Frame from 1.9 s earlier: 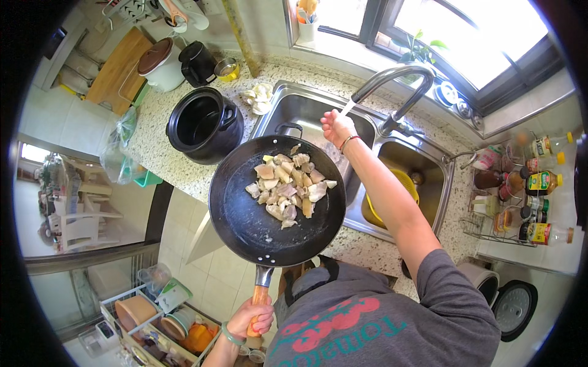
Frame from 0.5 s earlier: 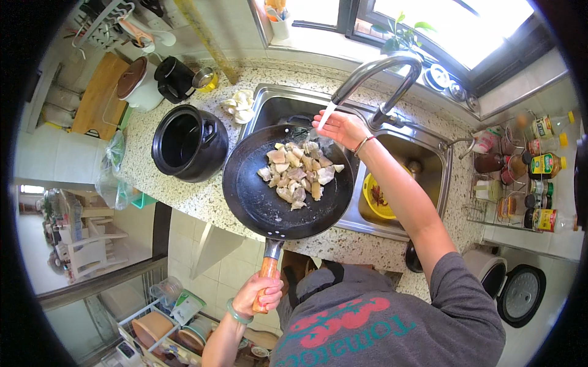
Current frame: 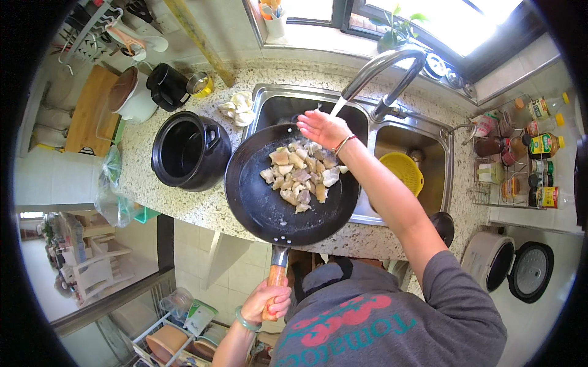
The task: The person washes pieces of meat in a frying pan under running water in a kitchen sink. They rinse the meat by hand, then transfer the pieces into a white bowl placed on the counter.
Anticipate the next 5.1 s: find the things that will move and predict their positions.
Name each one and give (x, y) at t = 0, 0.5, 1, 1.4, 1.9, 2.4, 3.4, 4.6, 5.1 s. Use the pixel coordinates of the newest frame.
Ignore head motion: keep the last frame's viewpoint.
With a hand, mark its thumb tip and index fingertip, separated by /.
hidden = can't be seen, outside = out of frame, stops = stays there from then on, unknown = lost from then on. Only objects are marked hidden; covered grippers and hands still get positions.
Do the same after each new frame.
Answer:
black frying pan with wooden handle: (292, 186) (294, 168) (295, 158) (297, 156) (299, 154) (298, 152) (303, 160) stops
pile of meat pieces: (301, 173) (298, 161) (301, 154) (306, 154) (312, 167) (310, 166) (310, 160) (310, 158) (311, 164)
left hand: (285, 289)/(285, 284) (293, 252)/(291, 252) (273, 229)/(268, 230) (254, 211)/(251, 212) (252, 202)/(243, 194) (251, 200)/(248, 183) (300, 160)/(292, 147) (299, 167)/(291, 155) (307, 163)/(295, 162)
right hand: (316, 110)/(307, 114) (335, 131)/(328, 131) (333, 128)/(327, 130) (326, 133)/(321, 137) (318, 164)/(323, 151) (317, 167)/(322, 149) (322, 150)/(327, 140) (300, 156)/(302, 145) (312, 156)/(320, 145)

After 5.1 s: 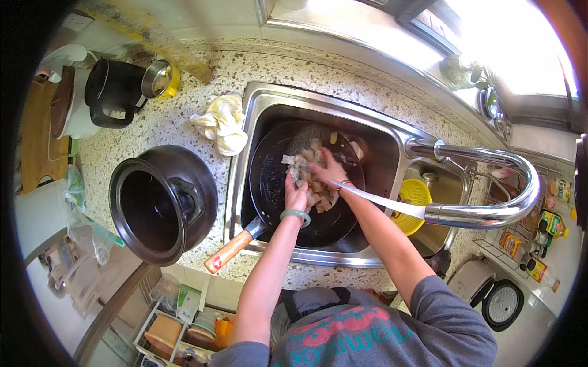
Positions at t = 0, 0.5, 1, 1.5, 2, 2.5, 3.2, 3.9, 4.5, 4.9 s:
left hand: (307, 180)/(290, 171) (293, 183)/(284, 177) (295, 177)/(282, 173) (291, 184)/(288, 177) (288, 178)/(278, 171) (306, 166)/(299, 162) (296, 173)/(280, 160) (310, 192)/(308, 182) (292, 170)/(286, 156) (313, 181)/(300, 158)
right hand: (313, 167)/(322, 149) (311, 156)/(314, 140) (330, 174)/(340, 156) (319, 163)/(317, 150) (326, 193)/(326, 181) (312, 181)/(309, 172) (319, 200)/(315, 185) (321, 188)/(318, 186) (316, 206)/(310, 196) (311, 164)/(311, 161)

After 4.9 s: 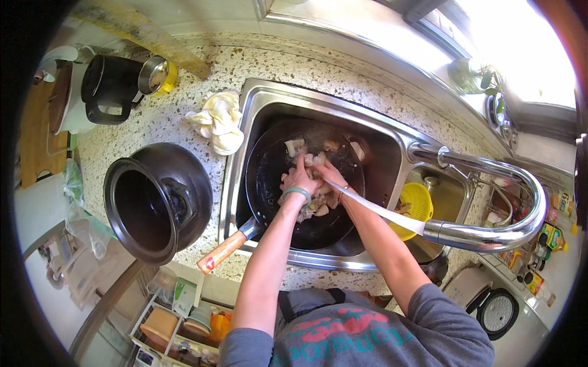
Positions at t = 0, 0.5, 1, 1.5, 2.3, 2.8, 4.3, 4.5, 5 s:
black frying pan with wooden handle: (305, 184) (305, 184) (305, 184) (305, 184) (305, 184) (305, 184) (308, 202) (303, 207) (289, 232)
pile of meat pieces: (311, 179) (313, 169) (308, 164) (316, 161) (313, 168) (308, 176) (316, 187) (310, 192) (280, 209)
left hand: (315, 181)/(302, 156) (305, 206)/(302, 186) (292, 178)/(280, 166) (299, 165)/(296, 165) (302, 180)/(290, 168) (266, 233)/(256, 212) (267, 306)/(258, 300) (268, 314)/(259, 309) (260, 343)/(250, 343)
right hand: (314, 163)/(314, 160) (320, 211)/(318, 183) (326, 161)/(331, 144) (306, 187)/(302, 177) (322, 148)/(328, 132) (329, 171)/(333, 154) (461, 169)/(445, 168) (414, 176)/(411, 173) (284, 200)/(286, 167)

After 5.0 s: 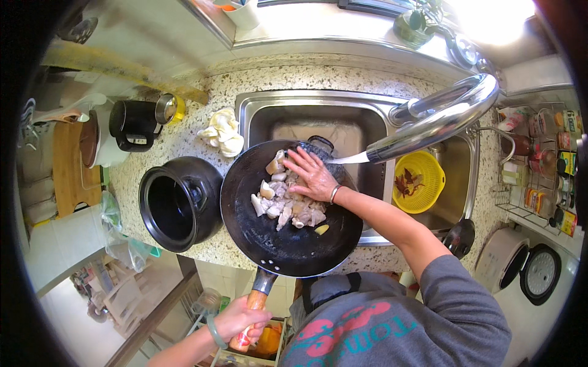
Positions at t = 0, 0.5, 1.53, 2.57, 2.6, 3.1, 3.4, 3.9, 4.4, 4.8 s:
black frying pan with wooden handle: (291, 209) (290, 211) (295, 210) (294, 211) (293, 213) (292, 211) (290, 212) (293, 215) (290, 223) (290, 227)
pile of meat pieces: (288, 197) (281, 201) (295, 191) (297, 203) (295, 203) (296, 201) (291, 203) (291, 222) stops
left hand: (273, 317)/(263, 316) (262, 319)/(250, 319) (272, 321)/(265, 315) (287, 320)/(280, 316) (286, 321)/(280, 317) (287, 320)/(281, 316) (286, 322)/(280, 317) (288, 324)/(281, 320) (290, 334)/(283, 330) (286, 336)/(281, 331)
right hand: (291, 189)/(286, 160) (284, 197)/(279, 169) (302, 169)/(296, 157) (360, 174)/(349, 176) (390, 156)/(376, 163) (441, 115)/(427, 117) (319, 180)/(318, 174) (289, 187)/(289, 180) (324, 115)/(325, 131) (383, 117)/(368, 121)

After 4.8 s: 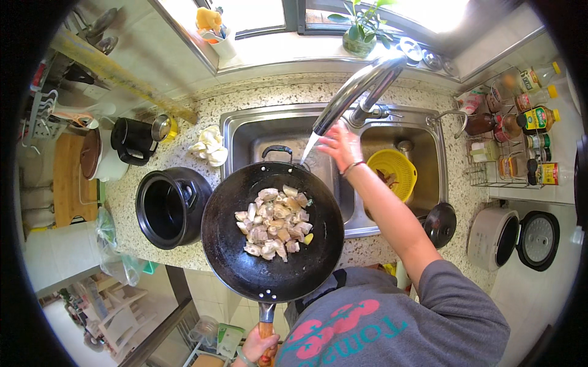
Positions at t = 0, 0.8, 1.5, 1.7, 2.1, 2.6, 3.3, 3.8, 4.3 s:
black frying pan with wooden handle: (273, 231) (272, 232) (272, 232) (273, 231) (278, 208) (285, 187) stops
pile of meat pieces: (275, 223) (274, 223) (273, 223) (274, 223) (280, 203) (291, 184) (292, 175) (292, 178) (296, 178)
left hand: (279, 337)/(273, 332) (278, 336)/(272, 335) (280, 336)/(273, 334) (280, 337)/(274, 333) (282, 309)/(275, 307) (276, 270)/(270, 269) (258, 254)/(254, 254) (258, 248)/(250, 250) (255, 250)/(252, 252)
right hand: (342, 120)/(330, 127) (392, 110)/(382, 110) (297, 121)/(299, 137) (298, 123)/(294, 135) (289, 174)/(288, 167) (298, 165)/(302, 153) (291, 187)/(281, 173) (280, 175)/(282, 150) (307, 145)/(302, 140)

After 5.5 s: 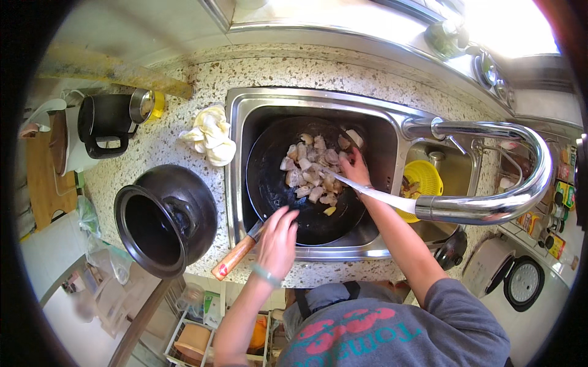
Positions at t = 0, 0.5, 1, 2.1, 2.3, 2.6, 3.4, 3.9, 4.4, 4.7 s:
left hand: (295, 227)/(294, 213) (295, 157)/(296, 156) (308, 156)/(296, 159) (296, 186)/(289, 171) (294, 189)/(276, 171) (293, 155)/(283, 155) (303, 140)/(291, 137) (288, 181)/(281, 174) (303, 194)/(297, 178) (291, 190)/(280, 174)
right hand: (342, 158)/(350, 150) (313, 181)/(311, 167) (316, 160)/(314, 159) (326, 194)/(315, 181) (339, 171)/(339, 158) (313, 158)/(318, 153) (306, 151)/(302, 145) (340, 169)/(341, 157) (333, 190)/(322, 175) (339, 168)/(340, 160)

